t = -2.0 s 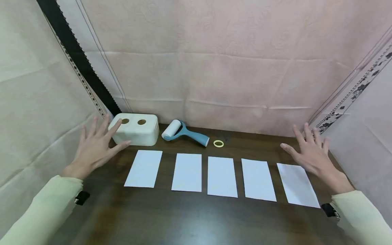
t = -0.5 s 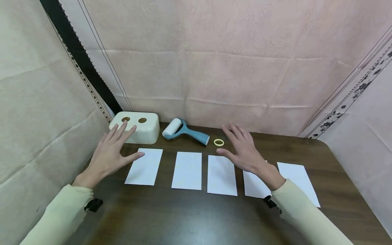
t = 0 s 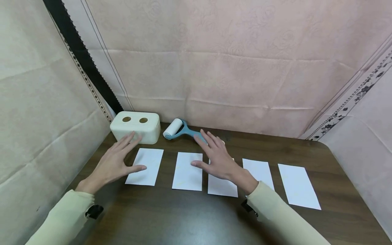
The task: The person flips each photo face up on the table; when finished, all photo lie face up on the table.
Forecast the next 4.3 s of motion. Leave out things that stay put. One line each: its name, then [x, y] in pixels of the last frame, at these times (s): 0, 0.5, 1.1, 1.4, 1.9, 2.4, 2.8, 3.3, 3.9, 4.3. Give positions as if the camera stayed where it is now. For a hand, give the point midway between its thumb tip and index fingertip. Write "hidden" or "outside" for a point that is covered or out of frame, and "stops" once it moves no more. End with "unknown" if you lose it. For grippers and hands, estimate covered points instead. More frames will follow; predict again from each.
left hand: [141, 152] [142, 160] [141, 167] [141, 170] [140, 175] [140, 174] [139, 174] [140, 174] [139, 174] [139, 178]
right hand: [192, 149] [176, 160] [160, 166] [158, 167] [156, 171] [157, 172] [157, 168] stops

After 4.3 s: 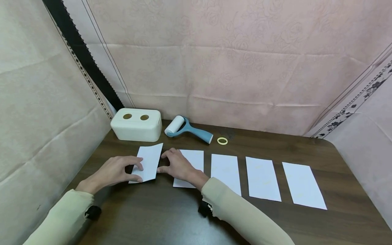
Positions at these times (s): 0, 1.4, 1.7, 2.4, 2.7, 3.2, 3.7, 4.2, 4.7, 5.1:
sunset landscape photo with white back: [146, 163] [143, 165] [146, 164] [150, 150] [151, 152] [151, 154] [148, 158] [147, 162] stops
left hand: [141, 176] [150, 162] [147, 161] [140, 149] [137, 149] [136, 150] [135, 155] [135, 159] stops
right hand: [158, 164] [152, 163] [153, 162] [157, 154] [162, 151] [161, 152] [158, 158] [156, 161] stops

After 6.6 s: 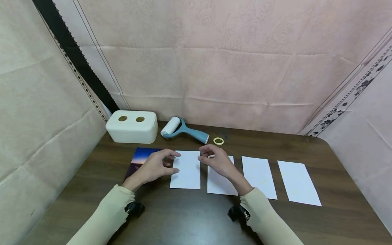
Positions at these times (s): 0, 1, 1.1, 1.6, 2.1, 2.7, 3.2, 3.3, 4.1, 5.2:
left hand: [178, 163] [186, 176] [186, 177] [186, 177] [186, 177] [185, 178] [184, 179] [185, 179] [188, 166] [186, 161]
right hand: [198, 154] [200, 163] [199, 163] [199, 165] [199, 167] [198, 167] [199, 167] [199, 167] [194, 165] [189, 165]

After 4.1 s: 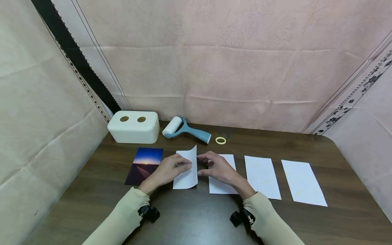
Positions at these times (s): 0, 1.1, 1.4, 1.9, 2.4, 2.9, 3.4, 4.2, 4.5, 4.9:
blue-toned group photo with white back: [186, 168] [186, 168] [188, 167] [188, 157] [191, 156] [189, 161] [187, 164] [185, 168] stops
left hand: [190, 166] [188, 161] [187, 159] [181, 150] [178, 148] [177, 153] [175, 158] [175, 163] stops
right hand: [196, 165] [191, 165] [192, 163] [194, 156] [200, 154] [199, 156] [197, 160] [196, 164] stops

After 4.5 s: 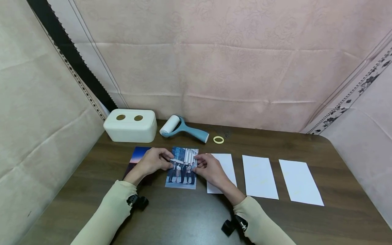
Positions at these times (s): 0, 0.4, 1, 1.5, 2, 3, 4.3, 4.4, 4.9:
left hand: [171, 162] [172, 162] [171, 164] [177, 157] [200, 160] [222, 180] [220, 183] stops
right hand: [192, 165] [192, 165] [191, 166] [197, 157] [217, 152] [233, 163] [233, 170] stops

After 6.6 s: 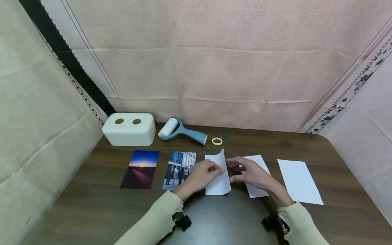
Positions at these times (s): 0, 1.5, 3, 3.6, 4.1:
family portrait photo with white back: [217, 174] [217, 170] [220, 162] stops
left hand: [221, 170] [218, 163] [209, 154] [206, 156] [205, 159]
right hand: [225, 170] [221, 170] [226, 162] stops

